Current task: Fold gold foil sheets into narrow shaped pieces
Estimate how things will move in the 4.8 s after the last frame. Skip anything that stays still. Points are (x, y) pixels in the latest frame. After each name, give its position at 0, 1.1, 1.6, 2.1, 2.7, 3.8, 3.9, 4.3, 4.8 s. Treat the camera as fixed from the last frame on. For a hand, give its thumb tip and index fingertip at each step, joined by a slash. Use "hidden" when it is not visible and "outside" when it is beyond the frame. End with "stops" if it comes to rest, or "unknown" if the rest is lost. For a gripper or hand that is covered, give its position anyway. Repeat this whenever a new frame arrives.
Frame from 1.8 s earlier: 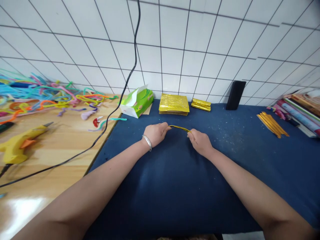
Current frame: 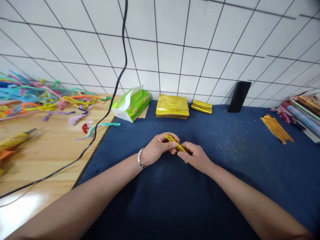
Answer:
folded gold foil strip: (178, 145) (181, 146) (181, 146) (180, 147) (184, 142) (184, 142) (184, 142) (184, 146) (182, 145)
left hand: (177, 145)/(178, 141) (177, 141)/(174, 132) (177, 142)/(173, 133) (177, 143)/(174, 135) (176, 141)/(173, 138) (177, 141)/(178, 137) (177, 140)/(179, 136) (176, 140)/(178, 139) (178, 143)/(179, 142)
right hand: (180, 152)/(179, 154) (183, 147)/(182, 154) (182, 147)/(188, 155) (179, 152)/(180, 150) (185, 147)/(183, 138) (188, 143)/(184, 139) (188, 143)/(185, 139) (187, 144)/(181, 141) (186, 145)/(180, 142)

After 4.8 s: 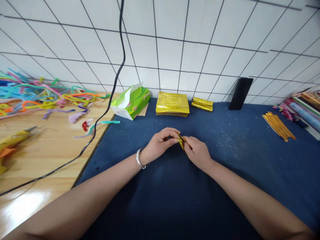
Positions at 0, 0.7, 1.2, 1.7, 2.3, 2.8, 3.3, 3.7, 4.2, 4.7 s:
folded gold foil strip: (182, 143) (181, 142) (180, 142) (180, 139) (181, 135) (185, 137) stops
left hand: (178, 140)/(179, 139) (177, 138)/(176, 139) (174, 134)/(173, 135) (170, 131)/(169, 132) (169, 129)/(170, 124) (180, 143)/(186, 136) stops
right hand: (186, 143)/(181, 140) (186, 144)/(180, 137) (185, 144)/(180, 137) (182, 147)/(180, 136) (187, 141)/(186, 131) (191, 139)/(195, 124) (191, 138)/(196, 128) (191, 137)/(195, 131) (189, 139)/(192, 133) (189, 140)/(192, 134)

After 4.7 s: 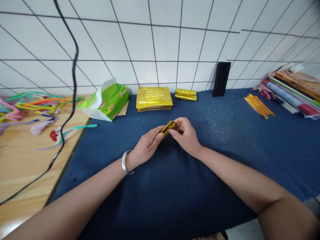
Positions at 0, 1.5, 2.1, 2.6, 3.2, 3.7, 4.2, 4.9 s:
folded gold foil strip: (166, 130) (161, 132) (161, 133) (161, 133) (161, 133) (161, 133) (163, 131) (152, 89)
left hand: (163, 136)/(169, 127) (158, 134)/(161, 127) (158, 135)/(163, 128) (158, 134)/(162, 129) (158, 135)/(162, 129) (158, 135)/(161, 128) (160, 133)/(165, 127) (154, 81)/(155, 81)
right hand: (172, 131)/(174, 123) (169, 132)/(168, 129) (169, 132)/(168, 129) (168, 133)/(167, 130) (168, 133)/(167, 131) (168, 133)/(167, 133) (169, 129)/(168, 130) (164, 76)/(164, 79)

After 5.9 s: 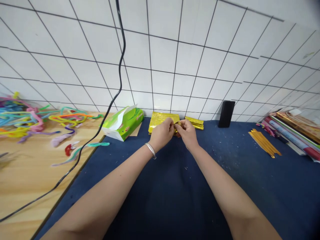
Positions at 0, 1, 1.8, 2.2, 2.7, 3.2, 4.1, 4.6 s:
folded gold foil strip: (175, 130) (173, 130) (175, 130) (175, 128) (175, 128) (176, 129) (168, 130) (161, 141)
left hand: (173, 126)/(172, 125) (172, 127)/(170, 130) (173, 128)/(172, 130) (173, 130)/(172, 130) (172, 130)/(172, 130) (172, 130)/(172, 130) (162, 136)/(161, 128) (154, 146)/(154, 141)
right hand: (177, 125)/(179, 125) (177, 128)/(178, 127) (177, 128)/(179, 129) (176, 129)/(178, 123) (176, 132)/(176, 125) (176, 130)/(176, 125) (179, 129)/(179, 127) (170, 142)/(171, 139)

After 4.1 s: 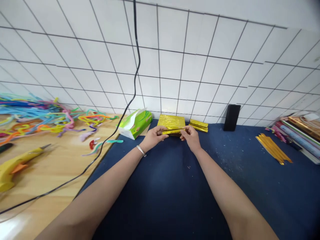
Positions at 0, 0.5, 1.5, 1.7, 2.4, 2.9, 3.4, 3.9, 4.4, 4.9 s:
folded gold foil strip: (173, 131) (167, 141) (165, 141) (165, 142) (167, 143) (166, 144) (165, 144) (167, 146) stops
left hand: (168, 136)/(167, 130) (160, 145)/(160, 140) (163, 141)/(160, 139) (163, 142)/(161, 141) (165, 144)/(165, 143) (164, 143)/(163, 145) (163, 142)/(162, 143) (161, 142)/(163, 140) (162, 148)/(164, 144) (161, 148)/(165, 145)
right hand: (183, 131)/(183, 129) (175, 142)/(176, 140) (171, 142)/(166, 139) (171, 143)/(166, 138) (173, 144)/(169, 140) (172, 144)/(169, 140) (170, 146)/(167, 140) (167, 150)/(166, 141) (168, 150)/(167, 145) (170, 149)/(168, 144)

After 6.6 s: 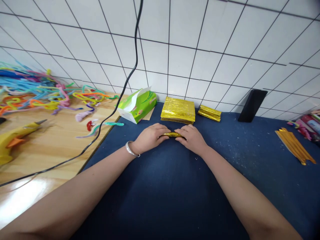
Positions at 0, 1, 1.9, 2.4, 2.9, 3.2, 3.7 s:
right hand: (178, 139)/(175, 131) (178, 136)/(175, 129) (181, 137)/(178, 134) (182, 138)/(183, 135) (184, 132)/(185, 127) (177, 136)/(177, 127) (177, 137)/(176, 128)

